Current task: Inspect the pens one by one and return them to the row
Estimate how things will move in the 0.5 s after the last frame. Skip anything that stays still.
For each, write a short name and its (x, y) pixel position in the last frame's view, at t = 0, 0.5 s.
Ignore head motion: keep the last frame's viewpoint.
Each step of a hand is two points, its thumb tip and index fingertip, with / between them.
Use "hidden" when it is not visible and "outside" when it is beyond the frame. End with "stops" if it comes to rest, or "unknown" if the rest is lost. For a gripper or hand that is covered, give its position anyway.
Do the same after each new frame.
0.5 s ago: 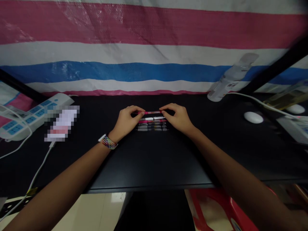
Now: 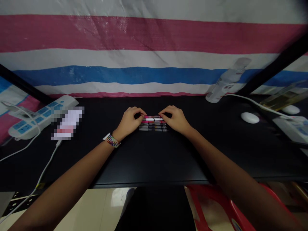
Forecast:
left hand: (143, 116)/(147, 116) (138, 109)/(141, 107)
right hand: (161, 115)/(158, 116) (165, 108)/(161, 107)

